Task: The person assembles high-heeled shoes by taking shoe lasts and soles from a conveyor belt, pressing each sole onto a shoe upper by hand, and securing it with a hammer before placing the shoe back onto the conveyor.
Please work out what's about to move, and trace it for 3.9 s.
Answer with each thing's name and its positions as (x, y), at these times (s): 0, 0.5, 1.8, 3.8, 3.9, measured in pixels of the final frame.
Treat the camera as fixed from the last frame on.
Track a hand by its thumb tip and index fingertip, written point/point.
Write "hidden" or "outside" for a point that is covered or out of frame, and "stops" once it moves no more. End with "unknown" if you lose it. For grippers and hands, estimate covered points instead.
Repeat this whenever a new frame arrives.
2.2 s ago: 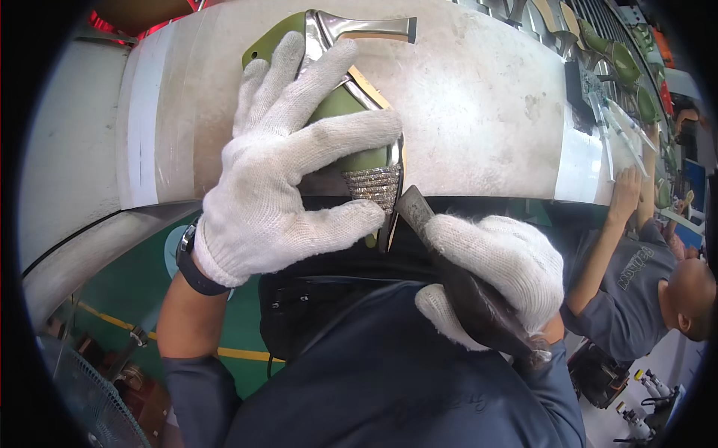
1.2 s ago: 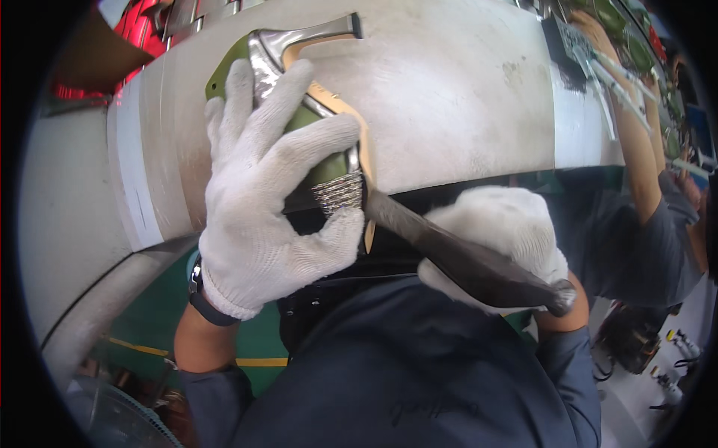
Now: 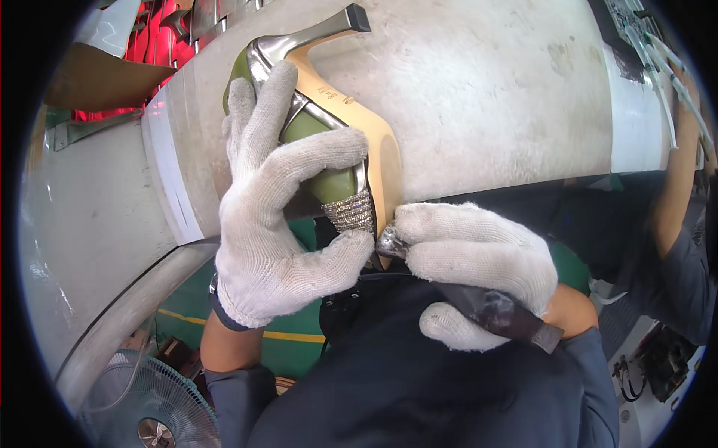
green last with silver high-heeled shoe: (325, 140) (323, 130) (317, 134) (326, 123) (324, 124)
dark cobbler's hammer: (482, 302) (459, 311) (469, 267) outside outside
left hand: (336, 215)/(345, 138) (355, 226)/(356, 147) (383, 192)/(354, 165) (399, 188)/(374, 173) (398, 186)/(372, 171)
right hand: (416, 319)/(420, 256) (406, 302)/(407, 246) (429, 272)/(404, 216) (335, 61)/(333, 60) (350, 63)/(337, 58)

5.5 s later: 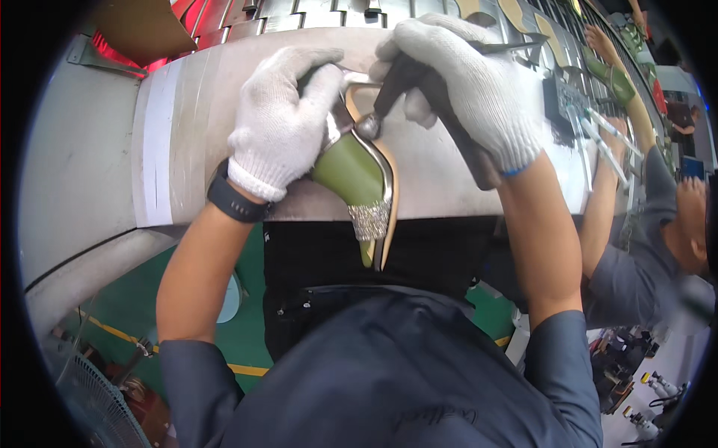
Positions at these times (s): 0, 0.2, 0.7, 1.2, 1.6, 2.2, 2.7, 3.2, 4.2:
green last with silver high-heeled shoe: (348, 159) (363, 166) (380, 155) (408, 243) (420, 291) (444, 233) outside outside outside
dark cobbler's hammer: (421, 78) (473, 162) (495, 178) (519, 103) stops
tan sole with high heel: (516, 18) (516, 18) (516, 18) (516, 18) (516, 18) (516, 18) (516, 18) (527, 30) hidden
left hand: (338, 74)/(336, 59) (325, 182)/(402, 133) (390, 174)/(436, 145) (398, 237)/(409, 172) (439, 314)/(445, 244) (410, 237)/(375, 115) (391, 176)/(385, 131) (391, 188)/(380, 143) (387, 194)/(368, 164)
right hand: (410, 26)/(387, 57) (476, 136)/(454, 137) (505, 154)/(484, 143) (409, 289)/(441, 252) (408, 310)/(430, 254) (468, 294)/(457, 219) outside (542, 60)/(542, 59) outside

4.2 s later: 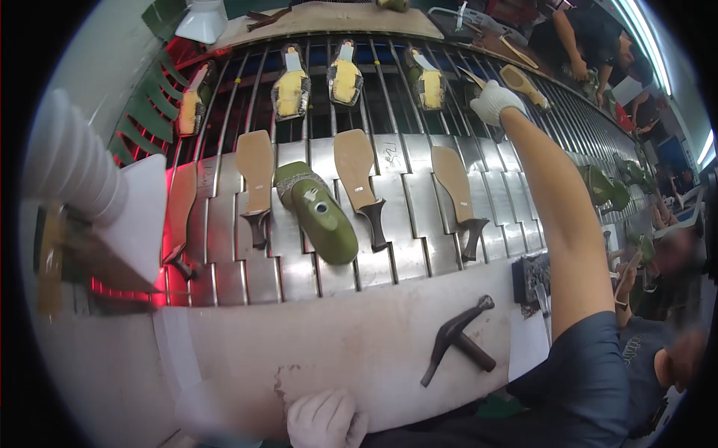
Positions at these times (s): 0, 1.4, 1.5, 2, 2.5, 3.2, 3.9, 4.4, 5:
green last with yellow-bottomed shoe upper: (480, 95) (208, 352) (214, 360) (242, 382) (271, 383) (286, 378) (298, 418) (280, 429) (287, 445)
tan sole with high heel: hidden (356, 356) (356, 356) (346, 357) (341, 342) (383, 361) (434, 406) (412, 377) (440, 336)
left hand: (368, 410)/(350, 393) (214, 385)/(192, 353) (218, 396)/(198, 359) (238, 424)/(222, 374) (246, 429)/(262, 355) (287, 427)/(273, 345) outside/(224, 376) outside/(219, 410) outside
right hand: (476, 99)/(492, 87) (386, 349)/(393, 317) (394, 365)/(373, 349) (368, 377)/(361, 387) (348, 383)/(351, 383) (427, 420)/(421, 406) outside/(415, 425) (408, 437)/(393, 414) outside

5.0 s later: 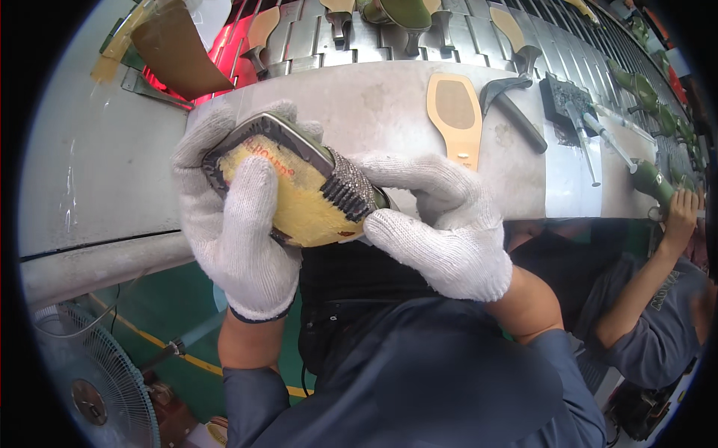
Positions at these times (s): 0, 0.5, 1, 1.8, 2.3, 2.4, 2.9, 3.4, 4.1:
dark cobbler's hammer: (507, 101) (507, 101) (504, 99) (596, 80) (458, 308) (455, 306) (451, 297) (449, 294) (446, 287)
green last with yellow-bottomed shoe upper: (303, 188) (315, 203) (297, 180) (326, 222) (372, 247) (370, 247) stops
left hand: (247, 162)/(225, 104) (267, 191)/(229, 128) (231, 151)/(218, 109) (263, 173)/(274, 139) (349, 208)/(352, 187) stops
right hand: (367, 221)/(359, 165) (379, 234)/(370, 179) (514, 113)/(526, 97) (575, 106)/(573, 86) (423, 332)/(424, 270) (420, 326)/(425, 266) (422, 319)/(419, 267) (421, 315)/(418, 263) (412, 300)/(411, 251)

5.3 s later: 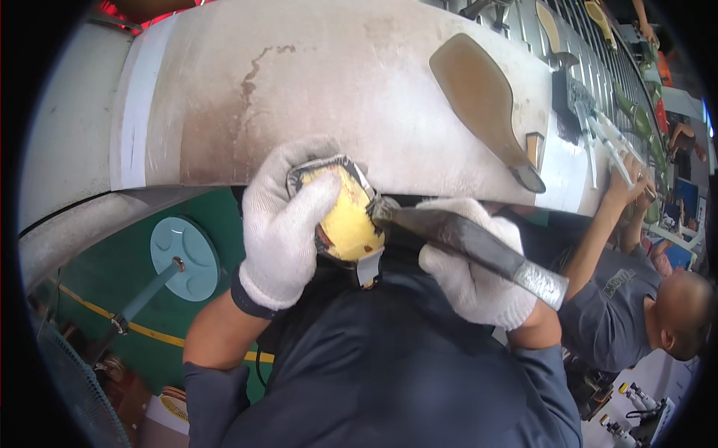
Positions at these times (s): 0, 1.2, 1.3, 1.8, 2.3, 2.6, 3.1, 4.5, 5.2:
dark cobbler's hammer: (466, 241) (573, 88) (550, 75) stops
green last with yellow-bottomed shoe upper: (342, 216) outside outside outside (282, 14) outside (365, 21) (494, 206) (425, 287)
tan sole with high heel: (487, 110) (487, 110) (487, 100) (473, 85) (431, 53) (424, 46) (442, 214) (461, 242) (471, 307)
right hand: (415, 253)/(418, 205) (529, 115)/(539, 107) (503, 143)/(519, 131) (471, 91)/(495, 57) (489, 54)/(465, 76) (471, 87)/(479, 74) (448, 234)/(431, 218) (445, 269)/(402, 241) (416, 311)/(397, 299)

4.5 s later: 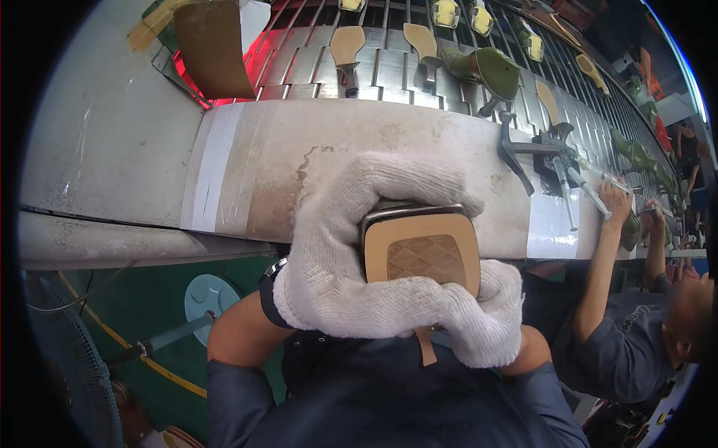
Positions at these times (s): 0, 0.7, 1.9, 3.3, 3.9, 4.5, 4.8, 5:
green last with yellow-bottomed shoe upper: (413, 230) (383, 252) (423, 188) (376, 189) (386, 180) (394, 173) (373, 179) (383, 192)
tan sole with high heel: (423, 263) (430, 298) (468, 202) (348, 241) (376, 223) (389, 210) (404, 216) (421, 221)
left hand: (446, 310)/(434, 171) (415, 254)/(419, 222) (444, 132)/(455, 80) (316, 224)/(308, 199) (353, 218)/(357, 182) (380, 203)/(382, 182) (440, 136)/(426, 113) (423, 152)/(423, 133)
right hand: (422, 286)/(400, 277) (404, 312)/(397, 314) (479, 204)/(446, 195) (376, 251)/(394, 239) (409, 219)/(409, 204) (419, 206)/(428, 191) (478, 183)/(473, 168) (463, 189)/(468, 154)

